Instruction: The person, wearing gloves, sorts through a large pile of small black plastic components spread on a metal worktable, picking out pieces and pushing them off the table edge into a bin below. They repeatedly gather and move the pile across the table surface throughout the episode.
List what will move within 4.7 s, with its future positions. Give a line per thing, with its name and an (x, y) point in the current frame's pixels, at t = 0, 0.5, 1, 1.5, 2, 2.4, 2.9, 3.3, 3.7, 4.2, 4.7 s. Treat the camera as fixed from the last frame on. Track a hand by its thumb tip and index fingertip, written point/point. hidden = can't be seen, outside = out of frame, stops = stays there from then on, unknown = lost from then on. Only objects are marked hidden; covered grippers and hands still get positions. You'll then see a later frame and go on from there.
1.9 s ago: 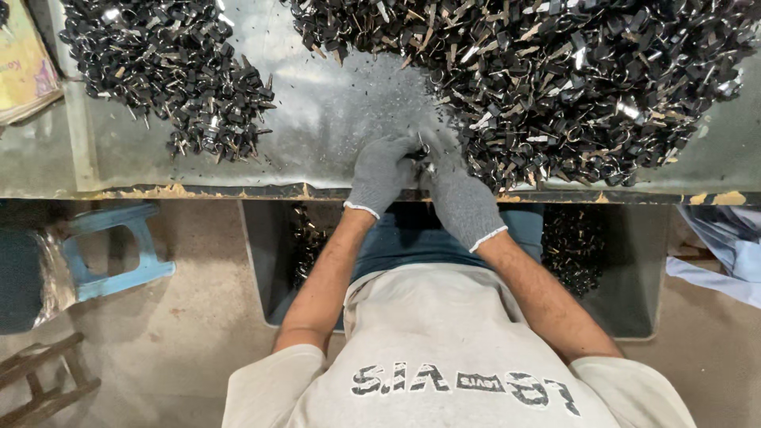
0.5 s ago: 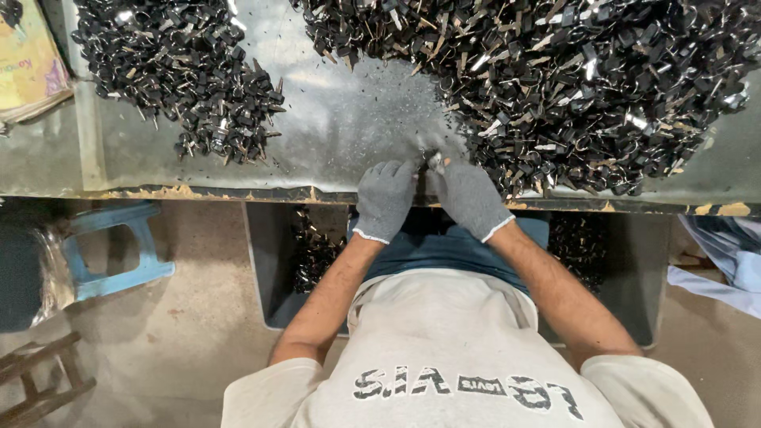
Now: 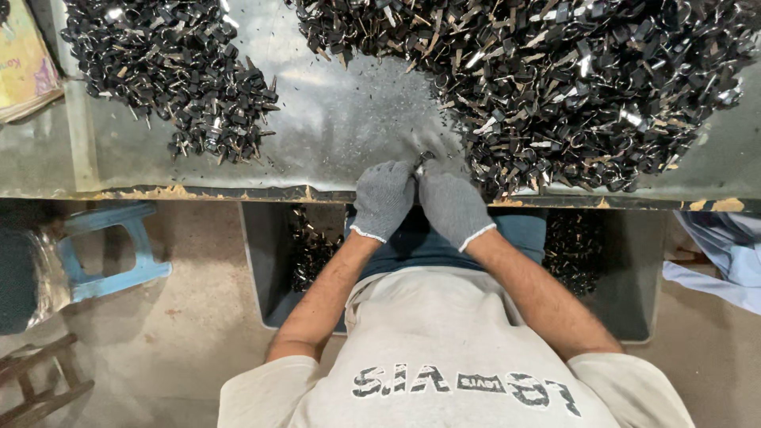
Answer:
left hand: (409, 177)/(408, 171) (419, 154)/(423, 142) (411, 167)/(413, 157) (411, 168)/(413, 160) (409, 170)/(408, 150) (410, 177)/(409, 172) (387, 149)/(379, 149) (447, 117)/(458, 91) (411, 168)/(414, 149) stops
right hand: (432, 183)/(435, 179) (431, 178)/(439, 147) (430, 180)/(443, 156) (442, 169)/(448, 142) (418, 173)/(424, 169) (442, 184)/(446, 164) (435, 185)/(443, 151) (434, 186)/(445, 169) (430, 176)/(439, 165) (438, 177)/(450, 149) (436, 174)/(444, 165)

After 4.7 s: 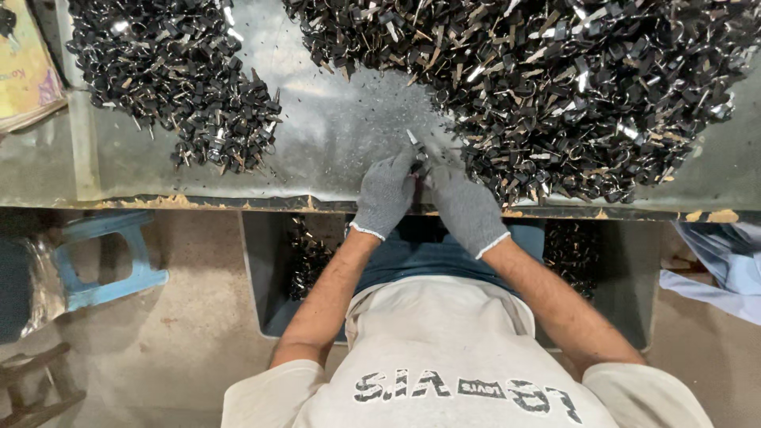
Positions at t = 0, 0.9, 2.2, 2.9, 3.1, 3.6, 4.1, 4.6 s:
left hand: (408, 177)/(413, 156) (414, 190)/(411, 181) (411, 175)/(406, 177) (416, 180)/(413, 172) (417, 182)/(412, 171) (414, 186)/(417, 176) (449, 120)/(441, 86) (414, 162)/(418, 144)
right hand: (436, 184)/(444, 175) (442, 194)/(444, 182) (434, 211)/(441, 205) (438, 186)/(444, 172) (437, 188)/(443, 166) (439, 193)/(445, 182) (431, 200)/(431, 174) (430, 202)/(436, 151)

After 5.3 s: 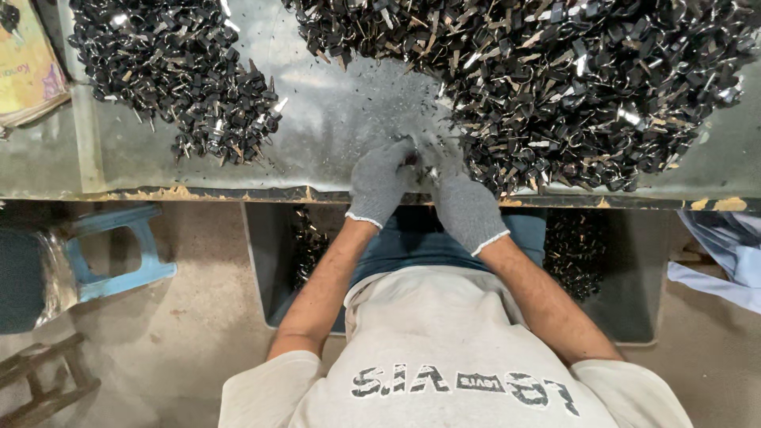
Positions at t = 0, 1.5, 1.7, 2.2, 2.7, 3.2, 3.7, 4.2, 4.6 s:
black plastic component with metal blade: hidden hidden hidden hidden hidden hidden hidden (422, 163) (405, 156)
left hand: (409, 168)/(410, 153) (406, 167)/(408, 151) (405, 168)/(405, 157) (406, 172)/(401, 147) (401, 169)/(409, 151) (405, 174)/(403, 161) (403, 178)/(413, 159) (410, 180)/(412, 165) (392, 161)/(389, 142)
right hand: (435, 189)/(446, 151) (429, 178)/(433, 168) (425, 179)/(433, 167) (435, 184)/(435, 154) (418, 182)/(426, 174) (430, 178)/(433, 172) (425, 189)/(431, 150) (435, 181)/(440, 158) (432, 201)/(441, 194)

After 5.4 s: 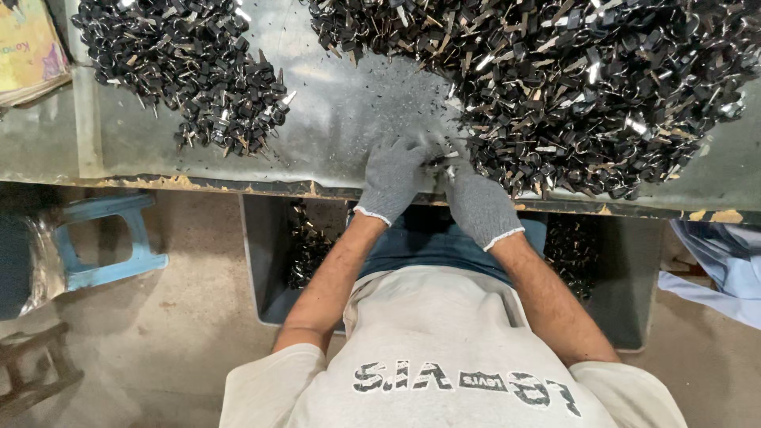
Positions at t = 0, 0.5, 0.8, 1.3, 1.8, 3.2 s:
left hand: (430, 172)/(430, 152) (411, 170)/(411, 164) (409, 174)/(416, 156) (411, 181)/(409, 169) (414, 180)/(409, 171) (419, 173)/(431, 148)
right hand: (448, 188)/(463, 172) (435, 180)/(440, 167) (433, 193)/(438, 160) (444, 195)/(444, 174) (443, 185)/(442, 179) (450, 186)/(461, 150)

